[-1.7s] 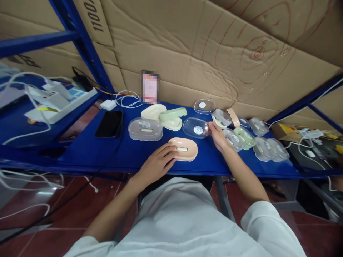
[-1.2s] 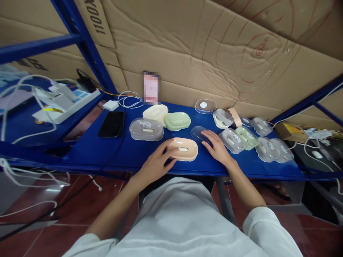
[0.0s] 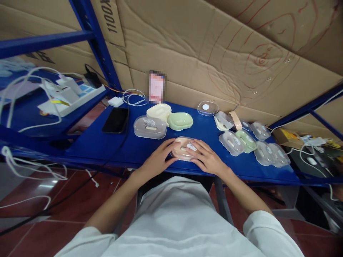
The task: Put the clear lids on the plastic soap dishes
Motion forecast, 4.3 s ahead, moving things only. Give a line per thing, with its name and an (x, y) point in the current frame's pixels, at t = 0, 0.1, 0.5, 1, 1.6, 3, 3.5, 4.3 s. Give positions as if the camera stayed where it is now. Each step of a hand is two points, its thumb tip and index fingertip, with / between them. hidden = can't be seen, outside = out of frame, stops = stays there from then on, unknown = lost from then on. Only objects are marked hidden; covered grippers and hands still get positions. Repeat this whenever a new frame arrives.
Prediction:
peach soap dish: (185, 149) (185, 148) (197, 143) (197, 116) stops
clear lid with sticker: (186, 147) (185, 146) (198, 140) (198, 113) stops
green slotted soap dish insert: (180, 121) (180, 121) (180, 121) (186, 126) (178, 147) (191, 128) (192, 131) (191, 132)
cream soap dish base: (178, 121) (178, 121) (178, 121) (178, 121) (180, 122) (195, 135) hidden hidden
clear lid with sticker: (208, 108) (208, 108) (208, 108) (208, 108) (208, 108) (208, 108) (212, 114) (193, 129)
left hand: (176, 157)/(181, 144) (176, 157)/(179, 143) (176, 155)/(180, 141) (177, 135)/(184, 134) (171, 158)/(174, 154) (185, 134)/(187, 133) (186, 137)/(188, 136) (184, 136)/(188, 125)
right hand: (192, 160)/(185, 150) (191, 159)/(184, 149) (199, 152)/(200, 140) (204, 127)/(200, 116) (184, 136)/(180, 130) (196, 139)/(192, 129) (204, 122)/(207, 113) (196, 140)/(192, 130)

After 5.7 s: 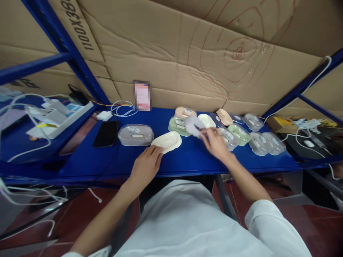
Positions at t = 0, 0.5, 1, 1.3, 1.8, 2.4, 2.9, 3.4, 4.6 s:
cream soap dish base: (167, 142) (179, 166) hidden hidden hidden hidden hidden hidden hidden
grey slotted soap dish insert: (195, 126) (180, 154) (179, 155) (177, 154) (169, 149) (174, 156) (170, 156) (170, 157) (171, 152)
cream soap dish base: (207, 121) (207, 121) (206, 122) (202, 124) (196, 144) (195, 143) (195, 143) (195, 143) (201, 145)
clear lid with sticker: (216, 119) (216, 119) (216, 119) (216, 119) (216, 119) (202, 120) (169, 153) (169, 154) (170, 149)
left hand: (161, 153)/(163, 151) (171, 167)/(178, 157) (170, 167)/(176, 161) (168, 167)/(174, 160) (163, 162)/(168, 156) (166, 166)/(169, 161) (166, 166)/(166, 151) (165, 166)/(164, 153) (165, 164)/(162, 152)
right hand: (201, 135)/(200, 133) (184, 166)/(178, 162) (204, 129)/(207, 126) (204, 132)/(205, 133) (202, 138)/(200, 139) (202, 127)/(207, 119) (175, 165)/(170, 152) (175, 166)/(168, 155) (198, 156)/(195, 147)

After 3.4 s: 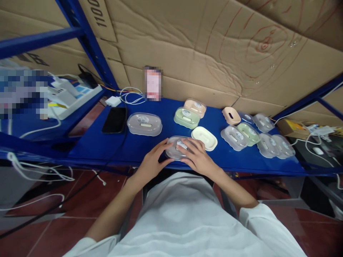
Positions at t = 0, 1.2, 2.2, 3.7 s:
grey slotted soap dish insert: (179, 149) (180, 145) (175, 133) (175, 133)
cream soap dish base: (204, 138) (210, 140) (196, 149) (195, 157)
clear lid with sticker: (179, 146) (180, 142) (175, 130) (175, 130)
peach slotted soap dish insert: (232, 116) (232, 116) (212, 122) (194, 147)
clear lid with sticker: (248, 119) (248, 119) (248, 119) (220, 114)
left hand: (172, 158)/(172, 144) (172, 156)/(171, 144) (185, 157)/(189, 150) (185, 158)/(189, 156)
right hand: (182, 159)/(176, 147) (206, 152)/(203, 142) (216, 131)/(214, 128) (221, 121)/(221, 113)

